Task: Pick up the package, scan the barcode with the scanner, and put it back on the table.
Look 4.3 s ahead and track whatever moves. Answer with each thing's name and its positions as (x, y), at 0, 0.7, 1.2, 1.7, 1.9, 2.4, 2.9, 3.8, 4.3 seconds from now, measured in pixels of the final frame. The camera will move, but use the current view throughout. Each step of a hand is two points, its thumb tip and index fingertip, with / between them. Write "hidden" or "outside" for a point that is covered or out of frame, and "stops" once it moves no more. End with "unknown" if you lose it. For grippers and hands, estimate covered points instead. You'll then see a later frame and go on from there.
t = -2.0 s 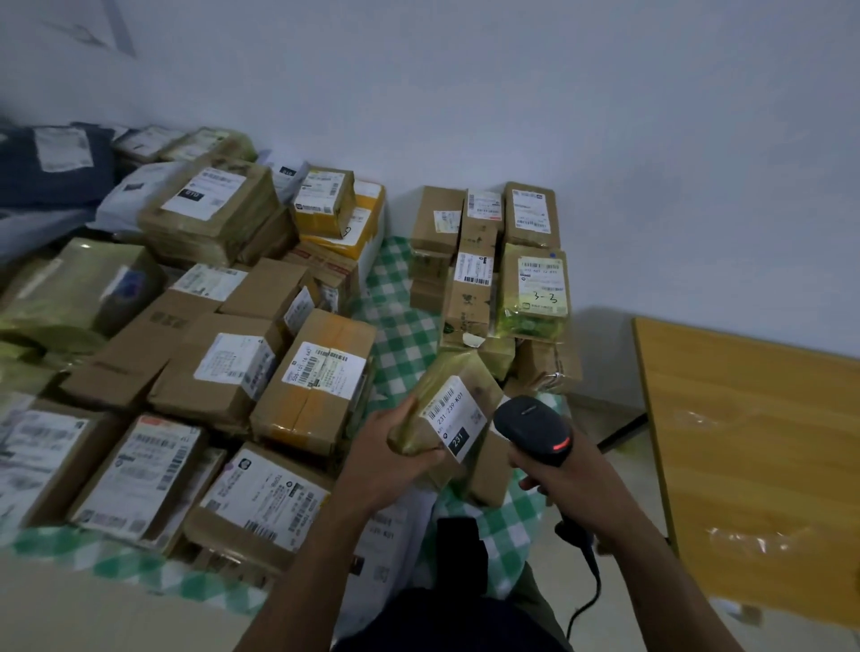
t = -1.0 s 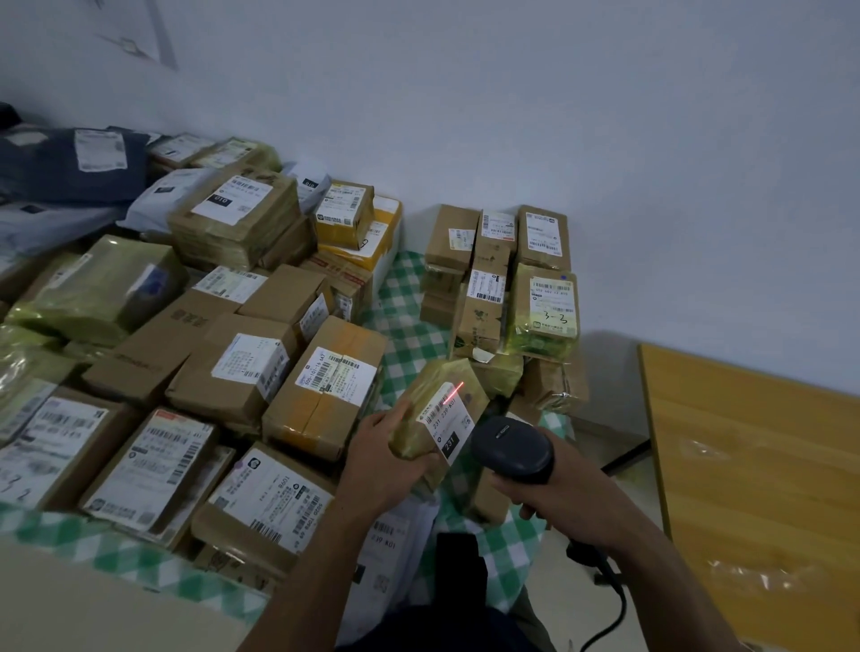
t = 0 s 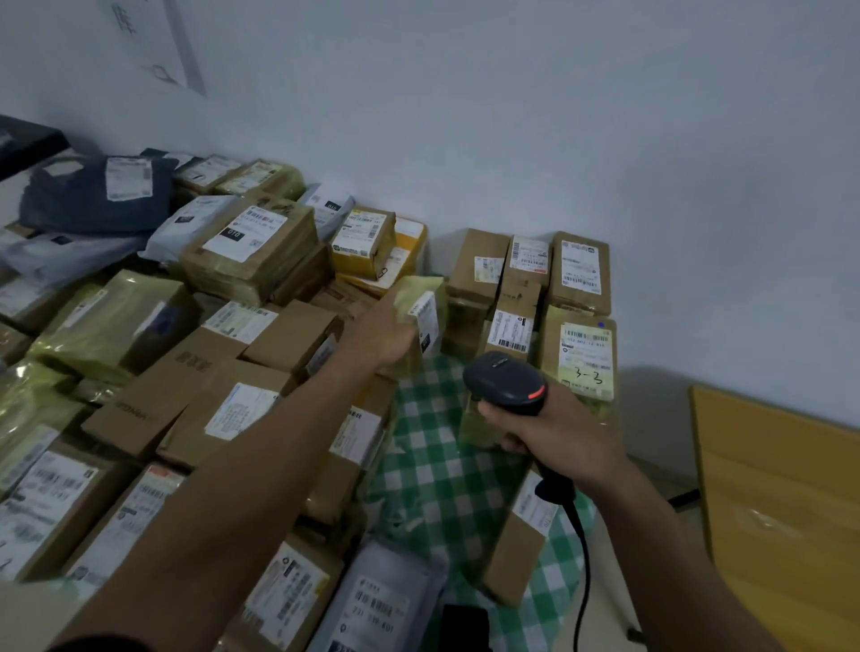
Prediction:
black corded barcode scanner: (505, 384) (511, 385) (491, 421) (570, 490) (585, 508) (571, 500) (554, 455) (497, 422) (502, 375)
small yellow-taped box with 231 label: (418, 320) (412, 343) (408, 362) stops
long brown box with narrow white label: (521, 535) (521, 535) (521, 535) (520, 533) (527, 522) (460, 528) (445, 469) (414, 358) (386, 315)
left hand: (418, 311)/(413, 294) (429, 364)/(407, 342) (377, 418)/(389, 366) (534, 538)/(507, 501) (535, 576)/(522, 493) (441, 519)/(450, 494) (428, 480)/(422, 433) (394, 392)/(382, 347) (369, 337)/(349, 291)
right hand: (478, 403)/(485, 365) (487, 404)/(490, 385) (467, 442)/(471, 422) (542, 506)/(548, 498) (558, 524)/(565, 512) (541, 514)/(554, 496) (518, 478)/(536, 441) (462, 459)/(482, 389) (467, 409)/(481, 357)

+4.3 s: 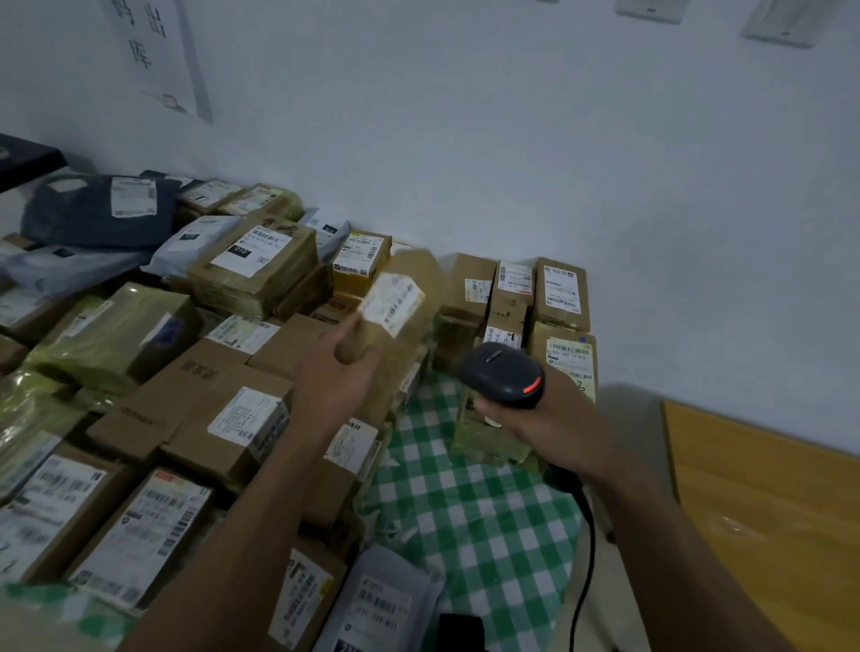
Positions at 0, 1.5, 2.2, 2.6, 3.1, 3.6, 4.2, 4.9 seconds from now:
black corded barcode scanner: (503, 375) (523, 319) (526, 324) (530, 314) (499, 315) (497, 318) (504, 253) (500, 281)
long brown box with narrow white label: (390, 327) (372, 353) stops
flat brown box with small label: (469, 286) (469, 286) (467, 281) (461, 266) (445, 275) (435, 274) (421, 246) hidden
left hand: (381, 343)/(361, 302) (454, 311)/(440, 289) (457, 298)/(444, 287) (439, 293)/(427, 267) (406, 274)/(414, 248) (394, 275)/(402, 247) (404, 265)/(411, 239) (426, 293)/(423, 301)
right hand: (473, 405)/(483, 361) (505, 331)/(507, 322) (507, 333)/(510, 325) (509, 328)/(511, 325) (473, 335)/(483, 302) (468, 339)/(477, 307) (481, 266)/(486, 255) (482, 288)/(487, 272)

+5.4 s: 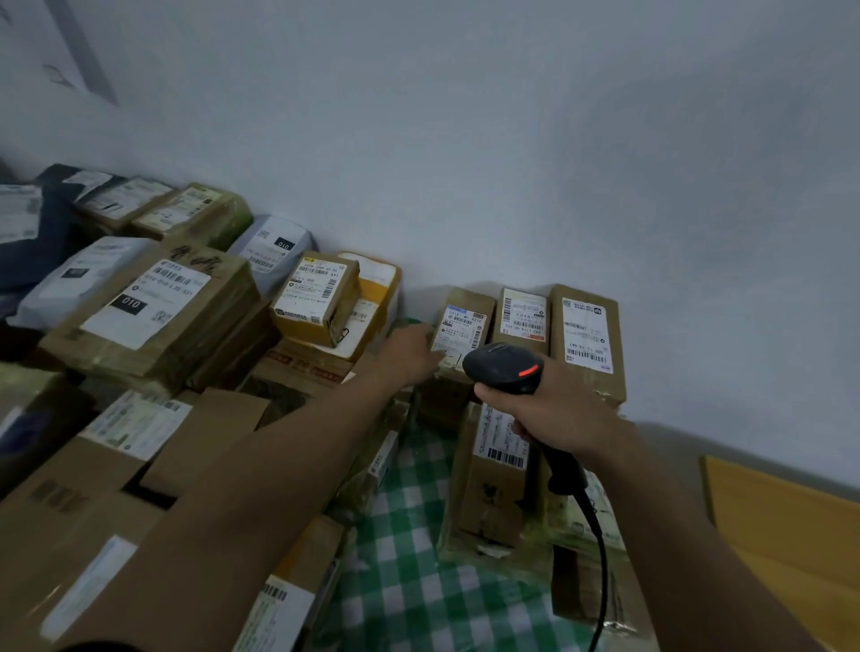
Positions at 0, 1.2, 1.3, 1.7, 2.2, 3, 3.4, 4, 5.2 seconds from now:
black corded barcode scanner: (504, 368) (523, 372) (533, 365) (538, 410) (572, 498) (520, 495) (519, 478) (515, 367) (490, 386)
taped brown box marked 3-1: (457, 339) (443, 301) (430, 302) (339, 495) hidden (346, 426) (358, 399) (412, 280) (429, 329)
left hand: (442, 347)/(439, 341) (445, 343)/(415, 312) (443, 347)/(409, 309) (421, 442)/(372, 368) (404, 524)/(352, 384) (423, 398)/(333, 297) (416, 397)/(330, 304) (423, 306)/(388, 238) (438, 349)/(421, 308)
right hand: (475, 384)/(484, 351) (494, 384)/(501, 364) (499, 375)/(507, 366) (474, 416)/(512, 381) (465, 579)/(499, 462) (448, 516)/(464, 467) (453, 505)/(458, 468) (474, 377)/(486, 373) (463, 393)/(468, 393)

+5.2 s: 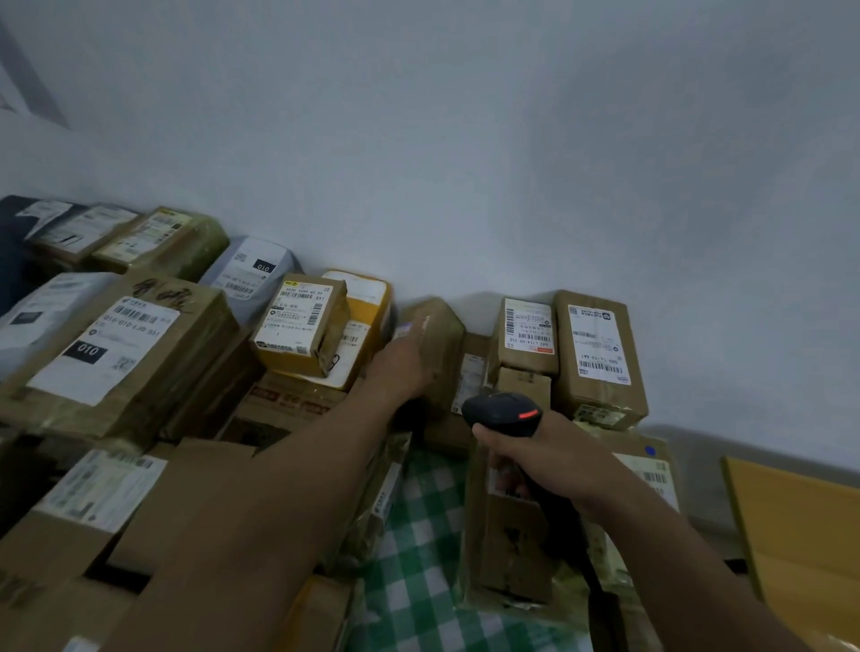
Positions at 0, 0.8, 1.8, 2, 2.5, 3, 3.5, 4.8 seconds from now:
black corded barcode scanner: (503, 415) (504, 415) (729, 594) (720, 642) outside outside outside outside
taped brown box marked 3-1: (427, 350) (407, 346) (400, 377) stops
long narrow printed cardboard box: (515, 500) (515, 500) (500, 462) (499, 500) outside (424, 588) (382, 495) (402, 629)
left hand: (438, 369)/(416, 325) (432, 365)/(417, 363) (550, 578)/(496, 494) (517, 651)/(466, 543) outside outside/(351, 608) (414, 602)/(312, 487) outside/(372, 591)
right hand: (474, 426)/(478, 425) (477, 429)/(481, 434) (674, 591)/(668, 561) (659, 646)/(654, 616) outside outside outside outside

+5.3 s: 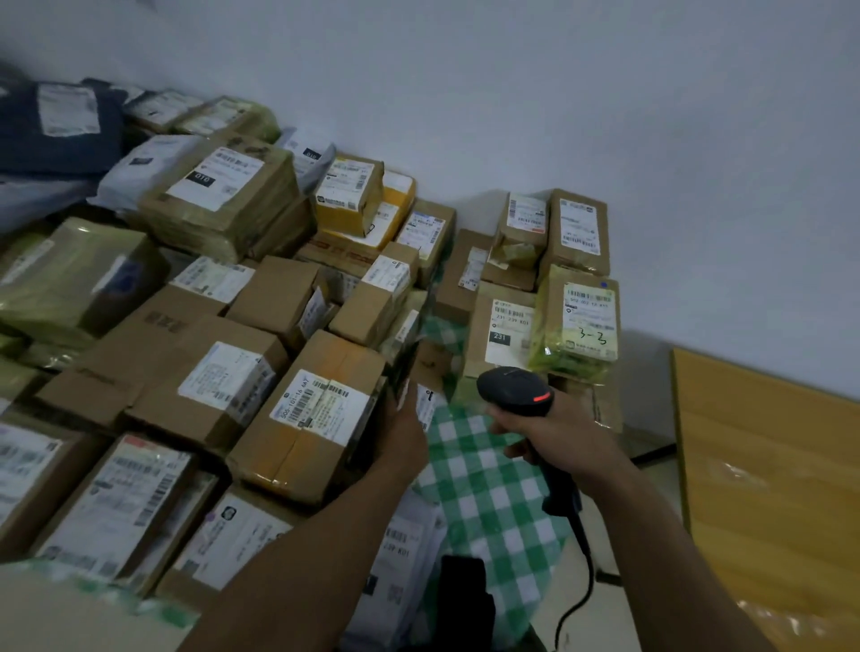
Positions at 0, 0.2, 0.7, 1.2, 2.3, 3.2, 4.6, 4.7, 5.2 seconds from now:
black corded barcode scanner: (515, 393) (510, 390) (579, 377) (653, 335) (581, 334) (578, 344) (567, 341) (586, 358) (610, 388)
long narrow printed cardboard box: (421, 397) (410, 393) (403, 408) stops
yellow-taped box marked 3-3: (579, 324) (579, 324) (579, 324) (575, 316) (474, 276) (461, 271) (357, 258) stops
wide taped brown box with 231 label: (499, 340) (499, 340) (499, 340) (499, 340) (499, 340) (499, 340) (499, 340) (499, 340) (522, 344)
left hand: (416, 415)/(412, 382) (418, 438)/(409, 394) (498, 330)/(492, 314) (557, 344)/(549, 324) (479, 317)/(424, 249) (466, 317)/(408, 245) (439, 299)/(435, 253) (487, 327)/(472, 285) (506, 367)/(473, 354)
right hand: (489, 410)/(494, 392) (486, 407)/(491, 389) (549, 393)/(551, 384) (616, 334)/(629, 324) (546, 352)/(548, 344) (546, 365)/(547, 346) (537, 364)/(541, 347) (554, 380)/(555, 367) (581, 402)/(582, 387)

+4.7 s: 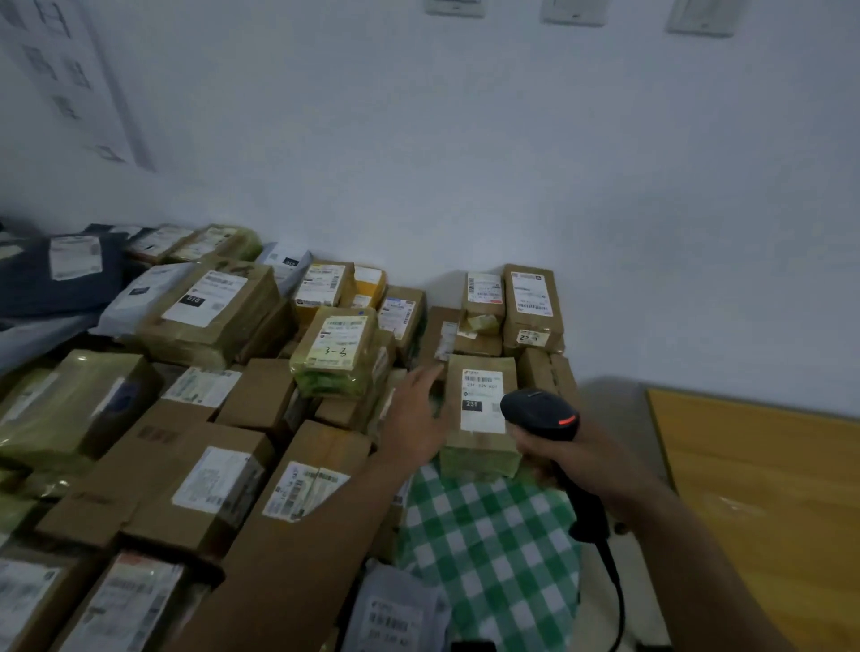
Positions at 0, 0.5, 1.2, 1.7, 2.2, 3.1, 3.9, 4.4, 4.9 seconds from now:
black corded barcode scanner: (540, 415) (572, 439) (549, 446) (554, 471) (533, 479) (539, 488) (564, 495) (556, 485) (581, 456)
wide taped brown box with 231 label: (480, 411) (482, 414) (477, 443) (471, 423) (466, 426) (470, 506) (487, 530) (453, 537) (441, 523)
left hand: (456, 397)/(438, 361) (482, 431)/(454, 423) (498, 510)/(435, 431) (477, 472)/(416, 413) (474, 475)/(419, 413) (461, 540)/(418, 468) (537, 527)/(465, 452) (504, 543)/(451, 458) (505, 467)/(466, 427)
right hand: (515, 439)/(517, 427) (549, 456)/(549, 441) (517, 464)/(530, 436) (524, 492)/(530, 473) (503, 502)/(507, 486) (508, 510)/(510, 484) (535, 513)/(541, 493) (532, 502)/(535, 485) (555, 472)/(562, 460)

